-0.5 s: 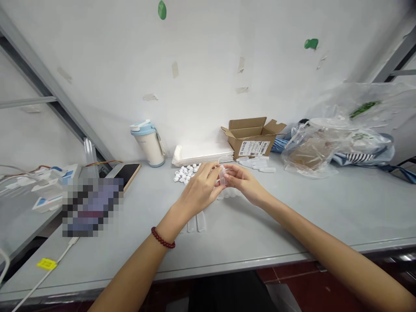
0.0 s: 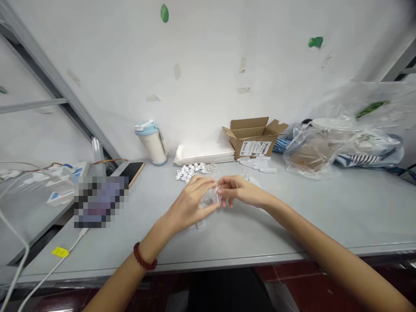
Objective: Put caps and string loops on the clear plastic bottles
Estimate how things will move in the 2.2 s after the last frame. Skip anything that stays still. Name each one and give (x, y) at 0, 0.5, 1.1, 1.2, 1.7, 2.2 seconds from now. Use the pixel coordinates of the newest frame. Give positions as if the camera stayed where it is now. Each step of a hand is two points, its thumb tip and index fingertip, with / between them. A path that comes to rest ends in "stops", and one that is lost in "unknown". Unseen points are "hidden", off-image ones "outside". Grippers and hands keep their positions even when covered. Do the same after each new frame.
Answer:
small clear plastic bottle with white cap and string loop: (216, 196) (209, 220) (208, 216) stops
left hand: (218, 201)/(221, 187) (210, 232)/(214, 212) (208, 228)/(212, 206) (209, 227)/(212, 204) (202, 168)/(209, 171) (198, 172)/(209, 173)
right hand: (215, 192)/(215, 191) (218, 225)/(223, 226) (215, 222)/(218, 222) (215, 223)/(219, 222) (240, 164)/(239, 168) (256, 165)/(246, 165)

